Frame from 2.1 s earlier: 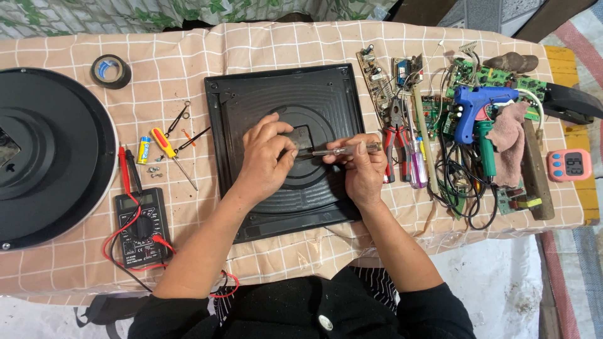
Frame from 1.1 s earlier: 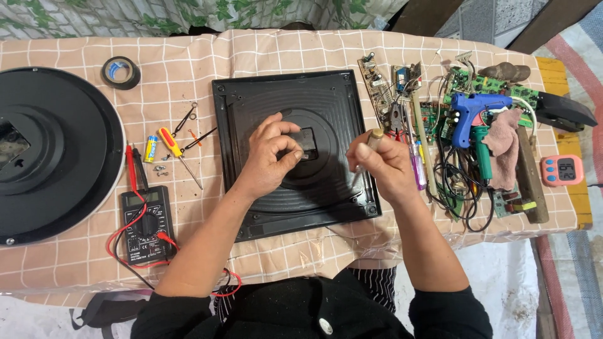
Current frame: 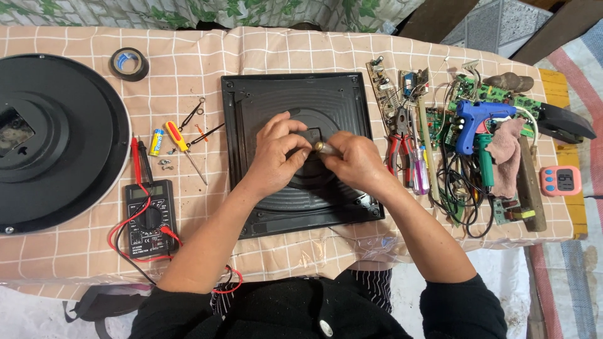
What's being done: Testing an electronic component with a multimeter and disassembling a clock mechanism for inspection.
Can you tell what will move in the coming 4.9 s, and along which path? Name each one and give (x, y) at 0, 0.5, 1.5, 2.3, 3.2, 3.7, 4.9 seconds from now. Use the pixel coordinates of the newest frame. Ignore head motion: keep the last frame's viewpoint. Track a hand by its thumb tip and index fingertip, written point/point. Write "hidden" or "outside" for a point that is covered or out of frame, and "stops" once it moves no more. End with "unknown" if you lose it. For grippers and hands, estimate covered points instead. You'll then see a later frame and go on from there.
clear-handled tester screwdriver: (327, 149) (327, 146) (330, 137) (412, 158) (384, 182) (380, 183) (354, 160)
left hand: (308, 153)/(307, 153) (308, 162)/(308, 159) (310, 165)/(313, 158) (310, 165)/(316, 156) (312, 169)/(314, 155) (317, 173)/(318, 153) (320, 179)/(317, 152)
right hand: (325, 160)/(327, 155) (326, 156)/(331, 155) (323, 153)/(325, 146) (436, 136)/(411, 138) (424, 170)/(396, 173) (423, 170)/(395, 174) (351, 163)/(345, 154)

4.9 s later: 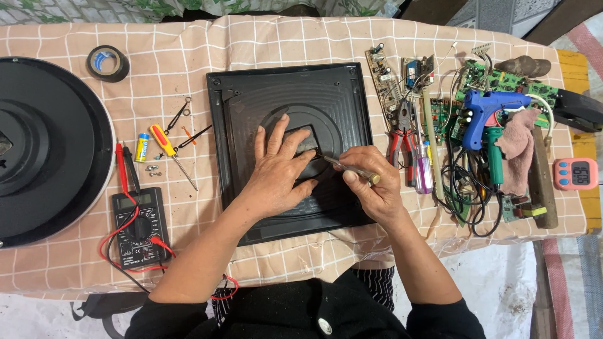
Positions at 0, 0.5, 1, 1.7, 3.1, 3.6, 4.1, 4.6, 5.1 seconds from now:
clear-handled tester screwdriver: (350, 169) (350, 167) (345, 168) (351, 164) (381, 168) (353, 165) (340, 173) (343, 171) (338, 175)
left hand: (315, 185)/(312, 155) (314, 186)/(311, 155) (314, 189)/(312, 154) (317, 188)/(312, 156) (308, 170)/(307, 164) (307, 162)/(306, 164) (312, 169)/(313, 168) (310, 169)/(316, 161) (311, 169)/(309, 172)
right hand: (346, 172)/(340, 161) (344, 171)/(340, 160) (339, 171)/(336, 162) (347, 164)/(342, 157) (378, 163)/(371, 157) (340, 164)/(340, 156) (320, 169)/(318, 175) (320, 173)/(320, 173) (314, 178)/(314, 175)

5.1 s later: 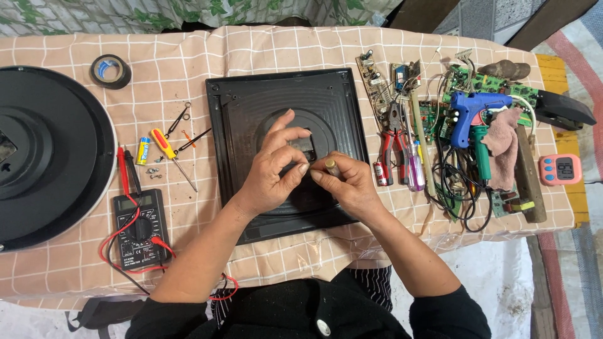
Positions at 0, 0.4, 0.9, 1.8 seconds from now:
clear-handled tester screwdriver: (334, 170) (333, 172) (338, 156) (320, 145)
small metal contact piece: (309, 167) (311, 164) (319, 153) hidden
left hand: (308, 164)/(305, 167) (308, 162)/(303, 166) (301, 154)/(298, 154) (303, 173)/(303, 170)
right hand: (310, 173)/(311, 171) (315, 171)/(315, 167) (325, 158)/(326, 157) (316, 154)/(327, 157)

